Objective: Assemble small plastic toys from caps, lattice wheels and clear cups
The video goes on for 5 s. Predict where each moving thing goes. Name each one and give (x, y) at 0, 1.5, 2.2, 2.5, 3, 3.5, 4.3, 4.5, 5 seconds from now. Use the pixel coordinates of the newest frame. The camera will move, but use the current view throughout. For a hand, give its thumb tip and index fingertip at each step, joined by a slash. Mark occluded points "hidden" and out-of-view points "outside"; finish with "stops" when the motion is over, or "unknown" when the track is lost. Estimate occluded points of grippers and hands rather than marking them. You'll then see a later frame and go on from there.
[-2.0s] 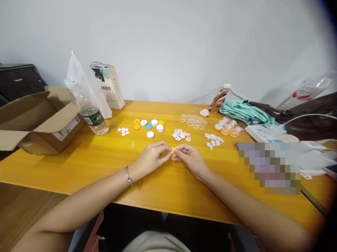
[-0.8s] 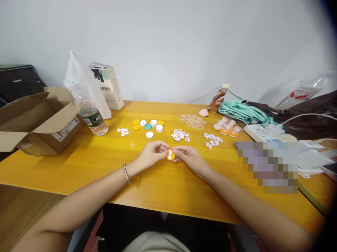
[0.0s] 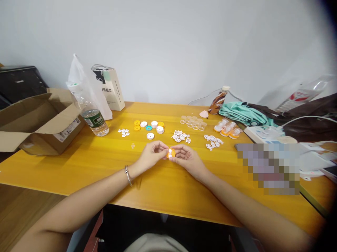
white plastic cap: (150, 136) (167, 145) (169, 147) (171, 150) (170, 152) (170, 154) (171, 151) (168, 151) (160, 149)
left hand: (170, 150)/(169, 150) (165, 147)/(170, 141) (169, 150)/(172, 143) (169, 154)/(176, 147) (168, 156)/(175, 150) (169, 158)/(174, 151) (170, 151)/(171, 148) (171, 153)/(172, 148) (164, 151)/(163, 149)
right hand: (170, 159)/(171, 149) (173, 155)/(177, 147) (172, 156)/(172, 145) (172, 157)/(171, 146) (171, 158)/(174, 151) (171, 159)/(173, 153) (175, 151)/(170, 149) (173, 154)/(169, 151) (172, 159)/(169, 150)

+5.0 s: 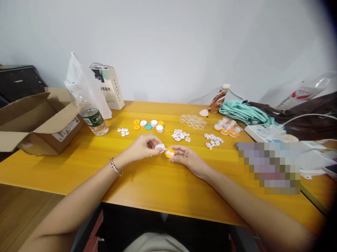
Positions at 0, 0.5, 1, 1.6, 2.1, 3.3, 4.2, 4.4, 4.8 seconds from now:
white plastic cap: (160, 148) (161, 164) (161, 164) (161, 164) (161, 164) (167, 153) (169, 156) stops
left hand: (163, 151)/(162, 148) (167, 161)/(166, 154) (169, 156)/(167, 157) (167, 157)/(168, 156) (167, 158)/(169, 151) (166, 157)/(172, 150) (167, 158)/(172, 153) stops

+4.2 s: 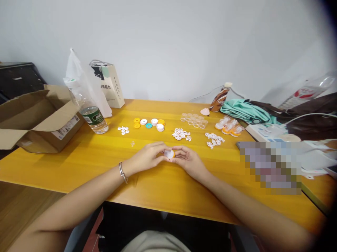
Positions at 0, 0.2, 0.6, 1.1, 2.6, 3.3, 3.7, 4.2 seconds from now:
white plastic cap: (170, 155) (169, 153) (170, 155) (168, 155) (170, 162) stops
white lattice piece: hidden hidden hidden hidden (200, 143) (192, 142) (187, 144) (176, 148)
left hand: (167, 157)/(173, 152) (168, 156)/(173, 151) (168, 158)/(172, 153) (170, 161)/(174, 153) (173, 136)/(177, 134) (173, 134)/(176, 134) (177, 152)/(178, 150) (171, 148)/(178, 145)
right hand: (170, 160)/(171, 150) (170, 159)/(170, 151) (171, 160)/(168, 152) (171, 157)/(169, 150) (204, 145)/(203, 145) (193, 142)/(194, 145) (188, 144)/(190, 147) (180, 149)/(180, 148)

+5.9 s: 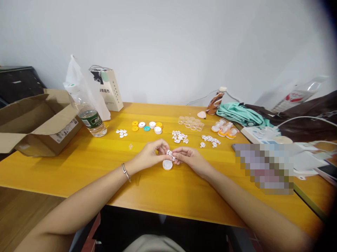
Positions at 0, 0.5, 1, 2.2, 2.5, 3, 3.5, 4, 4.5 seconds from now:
white lattice piece: (173, 158) (173, 156) (172, 154) (175, 149) (176, 145) (176, 148) (174, 149) stops
white lattice piece: (169, 153) (170, 154) (169, 153) (173, 148) (174, 144) (173, 147) (172, 149) stops
left hand: (173, 158)/(168, 152) (172, 159)/(169, 154) (172, 157)/(167, 153) (171, 153)/(173, 149) (170, 156)/(176, 154) (168, 153)/(169, 153) (169, 150)/(173, 146) (169, 153)/(175, 146) (169, 153)/(175, 146)
right hand: (174, 154)/(172, 153) (175, 154)/(173, 152) (174, 155)/(172, 151) (177, 148)/(177, 147) (178, 146)/(180, 144) (177, 150)/(178, 145) (174, 152)/(174, 147) stops

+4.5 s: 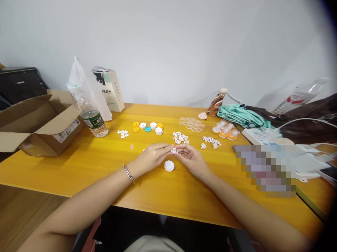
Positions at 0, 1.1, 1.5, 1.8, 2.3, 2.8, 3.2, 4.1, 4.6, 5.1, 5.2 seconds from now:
white plastic cap: (169, 166) (169, 166) (169, 166) (169, 166) (169, 166) (169, 166) (168, 166) (170, 171) (170, 172) (176, 169) (177, 169)
white lattice piece: (174, 150) (182, 147) (199, 214) hidden outside (173, 169) (168, 160) (170, 169) (174, 168) (176, 167) (177, 166)
white lattice piece: (173, 150) (178, 148) (192, 212) hidden outside (170, 166) (167, 159) hidden hidden hidden hidden
left hand: (170, 154)/(176, 146) (172, 155)/(185, 142) (178, 220)/(204, 201) unknown
right hand: (174, 154)/(175, 149) (186, 151)/(187, 145) (207, 225)/(211, 219) unknown

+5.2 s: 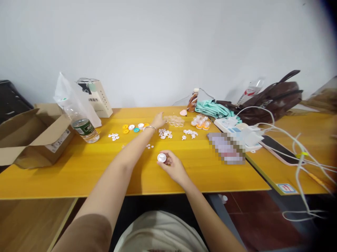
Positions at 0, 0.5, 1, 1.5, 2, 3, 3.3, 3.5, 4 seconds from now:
white plastic cap: (162, 158) (162, 153) (155, 153) (162, 154) (162, 153) (160, 152) (158, 155) (159, 154) (156, 154)
white lattice piece: (162, 156) (162, 148) (158, 146) (163, 147) (161, 149) stops
clear plastic cup: hidden (164, 114) (151, 134) (162, 145) (160, 148) stops
left hand: (167, 118)/(166, 114) (167, 115)/(164, 111) (152, 140)/(151, 127) (160, 151)/(164, 139) (163, 152)/(159, 144) (163, 151)/(155, 144) (159, 146)/(158, 142) (160, 148)/(156, 143) (159, 148)/(161, 142)
right hand: (158, 162)/(160, 155) (158, 155)/(160, 149) (155, 157)/(156, 152) (160, 160)/(159, 154) (159, 158)/(158, 149) (157, 157)/(156, 150) (159, 155)/(156, 155) (158, 157)/(156, 153) (157, 157)/(155, 155)

